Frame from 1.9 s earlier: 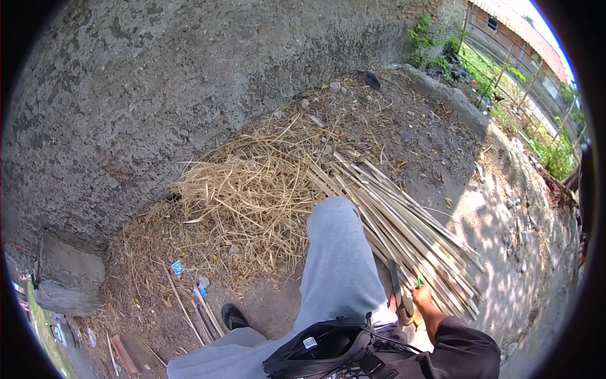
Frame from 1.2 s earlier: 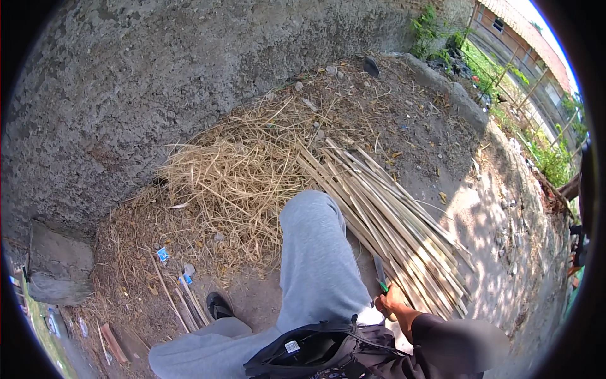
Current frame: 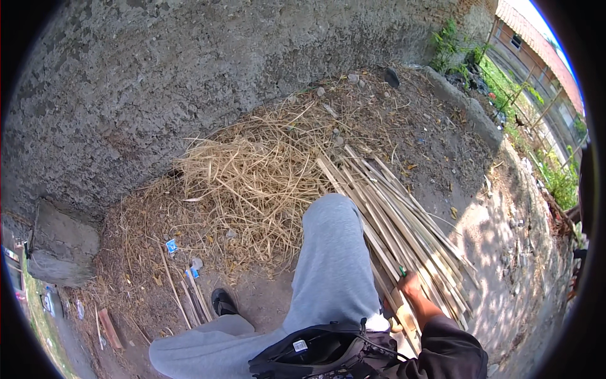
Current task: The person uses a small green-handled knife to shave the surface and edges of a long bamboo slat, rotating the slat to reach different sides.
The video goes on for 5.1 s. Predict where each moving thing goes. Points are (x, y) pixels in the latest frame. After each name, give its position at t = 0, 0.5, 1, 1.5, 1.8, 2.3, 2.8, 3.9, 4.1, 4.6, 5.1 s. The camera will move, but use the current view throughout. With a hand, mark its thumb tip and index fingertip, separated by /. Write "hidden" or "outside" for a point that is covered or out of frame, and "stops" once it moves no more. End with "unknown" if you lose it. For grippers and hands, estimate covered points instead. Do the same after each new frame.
green-handled utility knife: (402, 272) (392, 272) (398, 269) (419, 279) (436, 305) (441, 226) (259, 160) (250, 188) (260, 179) (289, 163) (280, 166)
long bamboo slat: hidden hidden (371, 230) (388, 240) (403, 246) (382, 166) (179, 189) (200, 220) (208, 209) (213, 192) (224, 192)
left hand: (175, 305)/(178, 303) (174, 305)/(176, 303) (172, 308)/(174, 306) (172, 310)/(173, 306) (170, 313)/(170, 310) (114, 347)/(109, 345) (140, 238)/(118, 220) (174, 242)/(175, 240) (180, 240)/(172, 232) (164, 244)/(138, 228) (184, 229)/(172, 218)
right hand: (399, 278)/(401, 278) (391, 279)/(395, 276) (396, 274)/(398, 273) (418, 287)/(424, 281) (435, 308)/(439, 305) (438, 228)/(443, 224) (258, 170)/(261, 155) (227, 187)/(232, 192) (237, 176)/(241, 181) (267, 153)/(271, 158) (258, 161)/(264, 164)

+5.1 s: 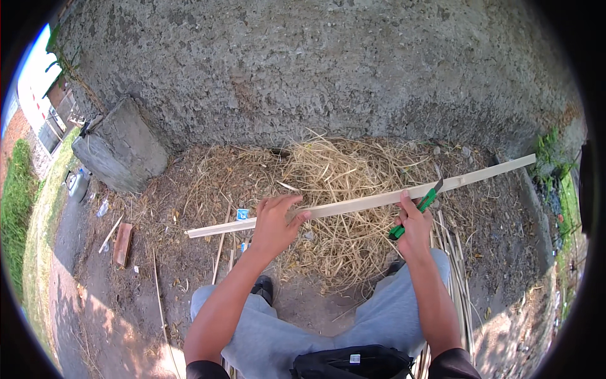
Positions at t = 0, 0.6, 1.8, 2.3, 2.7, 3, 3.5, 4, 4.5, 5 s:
green-handled utility knife: (419, 208) (420, 210) (435, 207) (437, 209) (432, 210) (418, 206) (403, 199) (373, 215) (354, 227) (374, 220)
long bamboo slat: (365, 203) (359, 209) (377, 201) (370, 204) (370, 212) (384, 213) (368, 213) (356, 219) (344, 218) (345, 231)
left hand: (306, 214)/(297, 198) (297, 211)/(297, 214) (286, 232)/(274, 192) (276, 229)/(274, 206) (267, 237)/(275, 227) (278, 273)/(274, 259) (311, 261)/(306, 245) (312, 278)/(313, 278) (321, 269)/(320, 262) (310, 290)/(311, 291)
right hand: (405, 193)/(406, 198) (408, 193)/(408, 200) (427, 188)/(427, 195) (432, 188)/(429, 194) (431, 184)/(427, 194) (421, 184)/(413, 190) (399, 187)/(385, 183) (352, 214)/(349, 226) (334, 232)/(334, 245) (356, 210)/(352, 223)

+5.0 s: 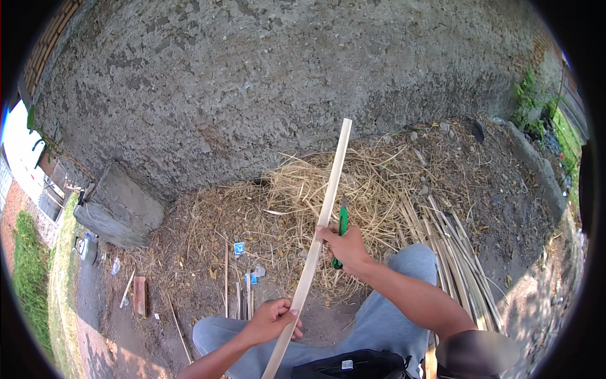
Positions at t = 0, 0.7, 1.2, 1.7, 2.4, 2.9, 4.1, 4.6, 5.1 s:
green-handled utility knife: (341, 232) (342, 234) (341, 225) (470, 374) (344, 198) (307, 269) (296, 283) (349, 234) (313, 293)
long bamboo slat: (315, 248) (287, 260) (287, 267) (287, 259) (290, 266) (291, 271) (284, 287) (303, 293) (300, 292)
left hand: (295, 308)/(298, 308) (282, 288)/(292, 288) (285, 285)/(291, 295) (287, 282)/(292, 293) (283, 285)/(297, 296) (287, 288)/(296, 301) (279, 304)/(283, 318) (286, 320)/(288, 336) (290, 310)/(296, 308)
right hand: (320, 227)/(321, 239) (338, 223)/(330, 228) (345, 229)/(342, 218) (539, 319)/(493, 359) (358, 204)/(340, 198) (310, 274)/(312, 267) (304, 288)/(302, 281) (347, 240)/(350, 237) (315, 299)/(319, 291)

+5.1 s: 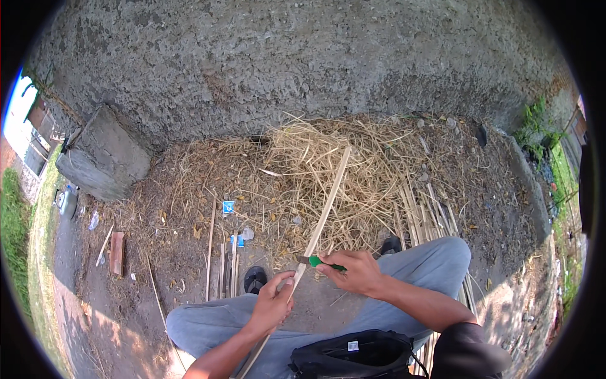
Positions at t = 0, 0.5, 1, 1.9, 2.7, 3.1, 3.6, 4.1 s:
green-handled utility knife: (319, 262) (319, 262) (345, 216) (349, 201) (314, 262) (315, 261) (316, 245) (358, 205)
long bamboo slat: (304, 261) (308, 258) (314, 259) (296, 261) (294, 252) (298, 252) (295, 256) (315, 269)
left hand: (292, 280)/(297, 278) (293, 285)/(302, 281) (294, 289)/(303, 285) (280, 295)/(293, 293) (283, 276)/(294, 285) (285, 276)/(299, 289) (287, 276)/(301, 290) (295, 296)/(305, 312)
right hand: (321, 269)/(326, 261) (322, 270)/(325, 260) (339, 227)/(345, 221) (353, 203)/(358, 211) (316, 269)/(322, 262) (317, 267)/(321, 259) (321, 245)/(326, 238) (358, 206)/(363, 208)

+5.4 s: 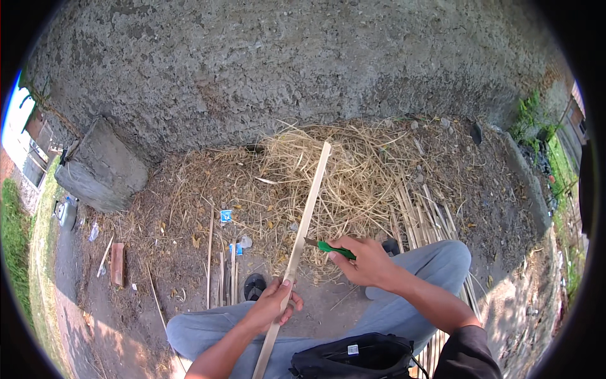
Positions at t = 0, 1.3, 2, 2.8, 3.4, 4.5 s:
green-handled utility knife: (329, 248) (314, 262) (384, 195) (321, 257) (338, 228) (342, 226)
long bamboo slat: (294, 258) (297, 266) (301, 275) (303, 271) (307, 276) (291, 281)
left hand: (288, 281)/(300, 289) (287, 286)/(295, 301) (284, 301)/(291, 315) (290, 292)/(297, 307) (289, 308)/(293, 323) (282, 294)/(290, 303)
right hand: (336, 254)/(337, 245) (319, 267)/(321, 259) (379, 200)/(384, 206) (322, 263)/(325, 258) (339, 231)/(344, 227) (342, 230)/(348, 231)

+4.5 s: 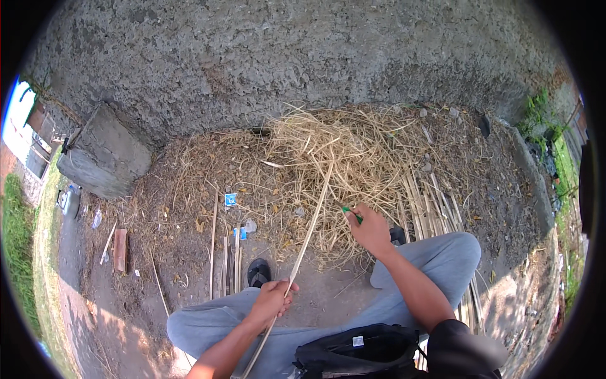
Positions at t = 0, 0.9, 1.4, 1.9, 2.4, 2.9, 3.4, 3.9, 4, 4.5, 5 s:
green-handled utility knife: (349, 211) (317, 264) (319, 266) (318, 268) (313, 266) (325, 239) (369, 190) (314, 267) (311, 269) (340, 226) (373, 193)
long bamboo slat: (296, 267) (306, 257) (306, 253) (306, 252) (299, 255) (306, 251) (330, 268) (299, 254) (299, 255) (312, 262) (320, 276)
left hand: (287, 281)/(295, 290) (296, 272)/(302, 284) (294, 270)/(302, 282) (295, 271)/(302, 283) (292, 275)/(300, 285) (295, 279)/(304, 290) (309, 303)/(315, 315) (287, 276)/(296, 288) (287, 276)/(296, 288) (295, 289)/(301, 302) (295, 309)/(300, 322)
right hand: (350, 216)/(356, 217) (321, 271)/(325, 265) (322, 273)/(327, 268) (323, 273)/(327, 268) (316, 272)/(319, 263) (328, 246)/(333, 237) (366, 197)/(371, 199) (320, 270)/(324, 262) (315, 277)/(319, 267) (340, 230)/(345, 226) (374, 196)/(379, 198)

